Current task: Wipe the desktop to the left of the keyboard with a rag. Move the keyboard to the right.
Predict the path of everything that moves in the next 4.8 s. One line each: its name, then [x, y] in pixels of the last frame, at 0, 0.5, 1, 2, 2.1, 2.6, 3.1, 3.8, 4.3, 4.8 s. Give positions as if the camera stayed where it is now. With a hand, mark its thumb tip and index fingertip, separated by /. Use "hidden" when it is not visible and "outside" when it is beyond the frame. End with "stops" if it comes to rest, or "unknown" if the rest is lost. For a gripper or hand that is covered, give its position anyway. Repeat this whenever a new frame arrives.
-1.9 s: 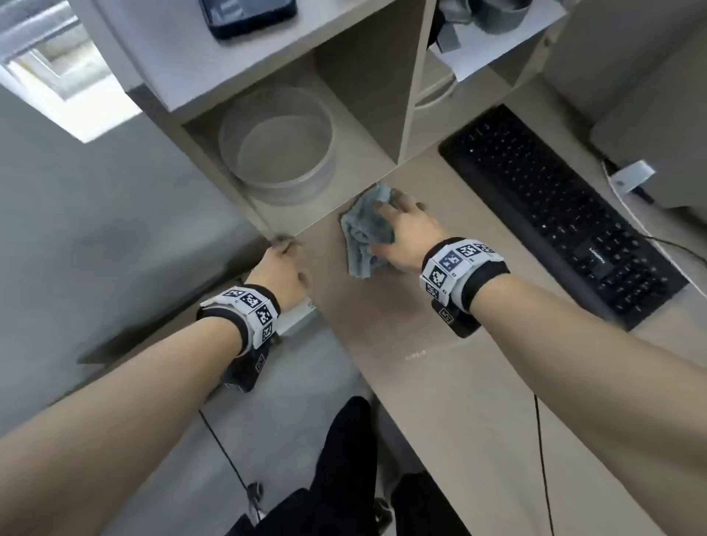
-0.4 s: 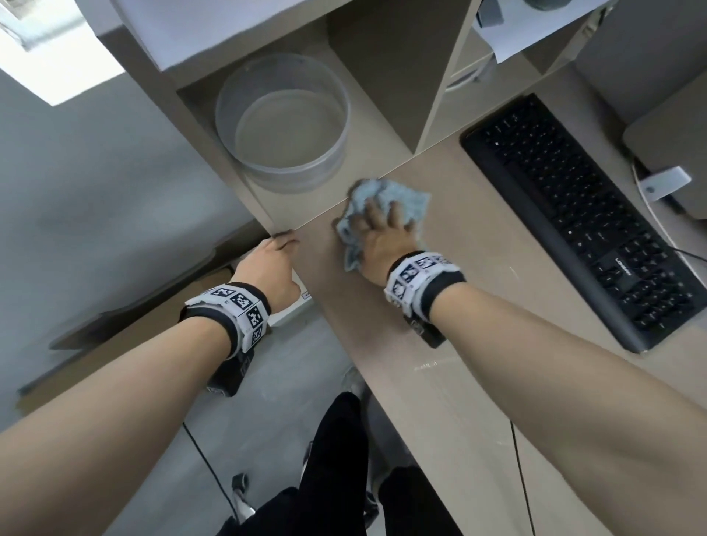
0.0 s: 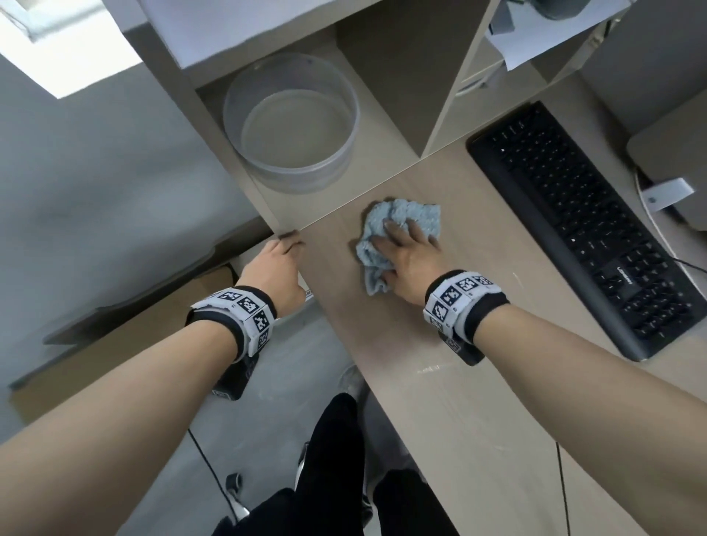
light blue rag: [394, 234] [395, 269] [467, 321] [513, 274] [502, 268] [472, 238] [427, 219] [489, 309] [514, 324] [514, 324]
black keyboard: [587, 229] [587, 229] [587, 229] [587, 229] [587, 229] [587, 229] [587, 229] [587, 229] [575, 220] [550, 227]
left hand: [289, 285]/[304, 243] [280, 292]/[300, 253] [347, 307]/[353, 269] [358, 256]/[374, 226] [359, 254]/[375, 223] [358, 246]/[374, 225] [352, 261]/[373, 225] [368, 255]/[376, 226] [485, 197]/[470, 178] [547, 139]/[511, 129]
right hand: [383, 274]/[373, 234] [390, 314]/[374, 270] [450, 361]/[449, 315] [480, 304]/[496, 259] [475, 301]/[485, 257] [452, 275]/[455, 228] [411, 258]/[409, 212] [467, 333]/[477, 292] [654, 291]/[661, 297] [680, 300]/[680, 317]

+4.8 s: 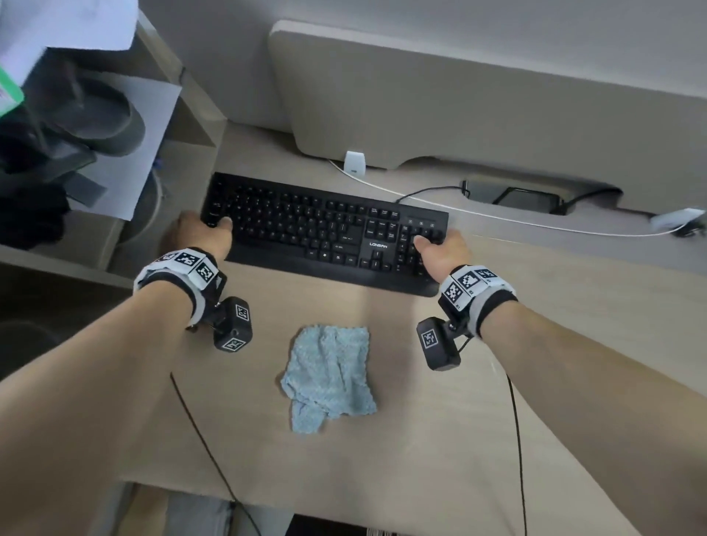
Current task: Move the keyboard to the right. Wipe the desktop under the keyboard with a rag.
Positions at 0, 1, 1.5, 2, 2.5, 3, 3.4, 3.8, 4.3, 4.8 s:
light blue rag: [328, 376] [328, 376] [328, 376] [328, 376] [328, 376] [322, 367] [391, 286] [380, 312] [388, 271] [399, 227]
black keyboard: [325, 233] [460, 275] [592, 314] [598, 321] [637, 319] stops
left hand: [229, 218]/[204, 226] [402, 235]/[358, 247] [601, 283]/[548, 288] [612, 300]/[578, 313] [424, 299]/[400, 314] [249, 326]/[228, 319] [252, 312]/[231, 290] [269, 306]/[228, 287] stops
right hand: [418, 236]/[435, 238] [603, 266]/[612, 287] outside outside [540, 312]/[535, 293] [332, 427]/[302, 394] [387, 319]/[373, 294] [374, 350]/[360, 322] [381, 312]/[363, 267] [378, 265]/[379, 221]

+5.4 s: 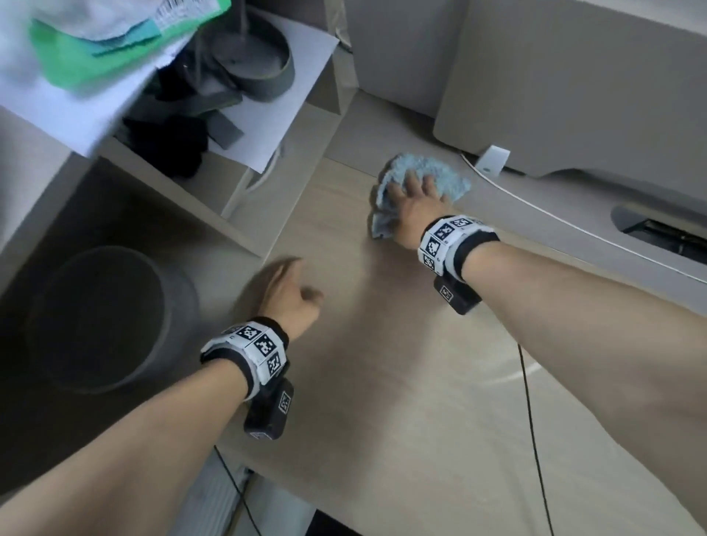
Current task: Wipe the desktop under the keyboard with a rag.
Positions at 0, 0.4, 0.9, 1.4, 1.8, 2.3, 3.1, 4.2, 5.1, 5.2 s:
light blue rag: [415, 190] [341, 221] [387, 237] [454, 261] [491, 234] [604, 293] [510, 368] [471, 423] [520, 446] [484, 434]
left hand: [314, 286]/[303, 253] [268, 300]/[267, 274] [265, 310]/[267, 289] [326, 271]/[334, 239] [334, 272]/[343, 229] [353, 283]/[353, 243] [391, 325]/[399, 286] [395, 386]/[411, 336] [294, 435]/[308, 378] [293, 435]/[309, 377]
right hand: [384, 230]/[391, 184] [341, 267]/[321, 226] [376, 279]/[369, 234] [428, 301]/[431, 257] [446, 264]/[467, 220] [559, 316]/[581, 280] [489, 414]/[484, 359] [466, 493]/[448, 432] [495, 499]/[500, 440] [452, 489]/[459, 429]

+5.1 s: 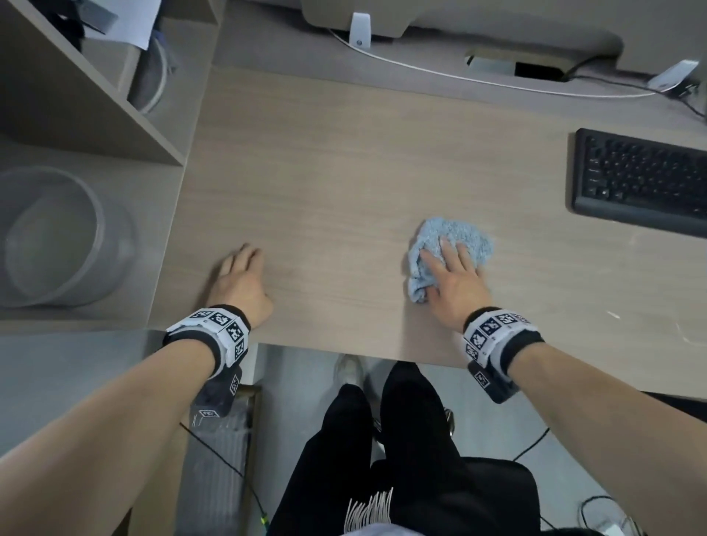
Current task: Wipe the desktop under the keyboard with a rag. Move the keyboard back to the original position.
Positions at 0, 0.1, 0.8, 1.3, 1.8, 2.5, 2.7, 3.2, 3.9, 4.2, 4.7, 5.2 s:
light blue rag: [445, 253] [416, 254] [350, 249] [292, 244] [242, 297] [448, 295] stops
black keyboard: [646, 182] [646, 182] [646, 182] [646, 182] [646, 182] [646, 182] [646, 182] [642, 199] [566, 167] [434, 143] [350, 119] [334, 112]
left hand: [258, 294]/[257, 248] [257, 294]/[258, 247] [180, 348]/[172, 322] [169, 352]/[168, 316] [168, 355]/[167, 324] [423, 230]/[416, 215] [522, 206]/[510, 197] [606, 154]/[577, 166] [515, 106]/[486, 122] [366, 72]/[332, 97] [264, 66]/[254, 72] [251, 69]/[230, 67]
right hand: [433, 288]/[426, 246] [400, 294]/[393, 247] [340, 292]/[320, 253] [295, 282]/[265, 256] [254, 338]/[218, 320] [506, 262]/[509, 245] [659, 230]/[655, 228] outside outside [556, 111]/[575, 137] [450, 90]/[477, 113] [433, 91]/[448, 119]

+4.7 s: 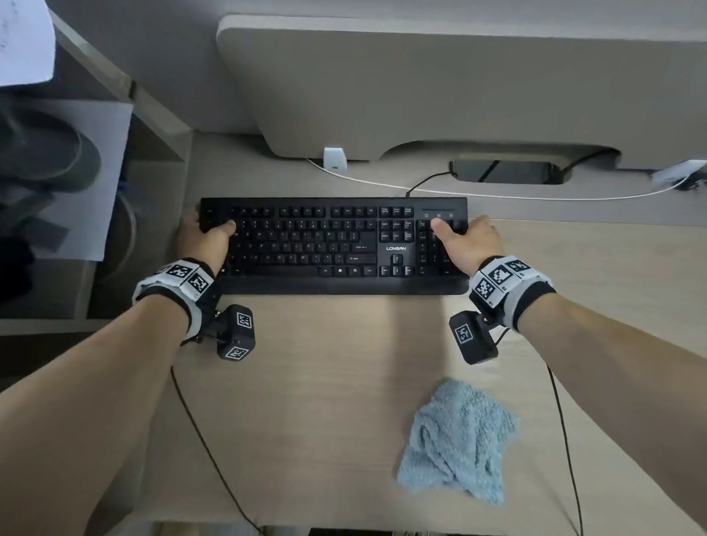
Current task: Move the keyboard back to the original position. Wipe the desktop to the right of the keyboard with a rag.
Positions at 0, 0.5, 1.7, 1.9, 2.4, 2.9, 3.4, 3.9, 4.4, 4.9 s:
light blue rag: [458, 442] [458, 442] [478, 412] [596, 380] [621, 372] [642, 351] [663, 291] [639, 248] [581, 225] [527, 232]
black keyboard: [333, 245] [316, 238] stops
left hand: [235, 224]/[225, 222] [222, 218]/[201, 213] [452, 365]/[446, 330] [478, 356]/[473, 323] [498, 314]/[496, 284] [491, 295]/[490, 270] [497, 286]/[488, 269] [498, 295]/[491, 268] [470, 267]/[462, 256] [425, 271]/[410, 243]
right hand: [435, 221]/[467, 231] [418, 221]/[437, 238] [485, 468]/[470, 424] [577, 415]/[592, 378] [591, 394]/[612, 372] [604, 378]/[630, 338] [615, 317]/[647, 277] [598, 275]/[620, 237] [550, 258]/[559, 216] [514, 270]/[505, 227]

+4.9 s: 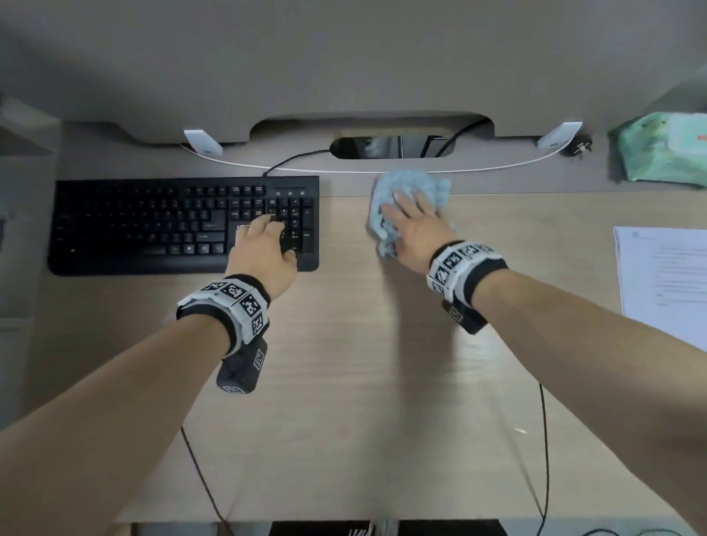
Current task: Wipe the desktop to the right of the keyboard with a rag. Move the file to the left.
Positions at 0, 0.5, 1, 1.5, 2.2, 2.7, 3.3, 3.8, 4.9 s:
light blue rag: [407, 207] [512, 218] [489, 201] [493, 257] [489, 397] stops
stack of white printed papers: [667, 282] [667, 282] [667, 282] [667, 282] [667, 282] [652, 311] [650, 307] [646, 317] [415, 245]
left hand: [289, 252]/[279, 225] [325, 241]/[320, 218] [371, 233]/[362, 210] [380, 243]/[373, 218] [486, 310]/[483, 298] [611, 307]/[609, 311] [655, 312]/[638, 319] [654, 316]/[638, 322] [364, 266]/[372, 255]
right hand: [393, 247]/[384, 204] [478, 250]/[492, 210] [470, 241]/[470, 198] [469, 295]/[476, 254] [552, 367]/[561, 351] outside outside outside [477, 281]/[472, 257]

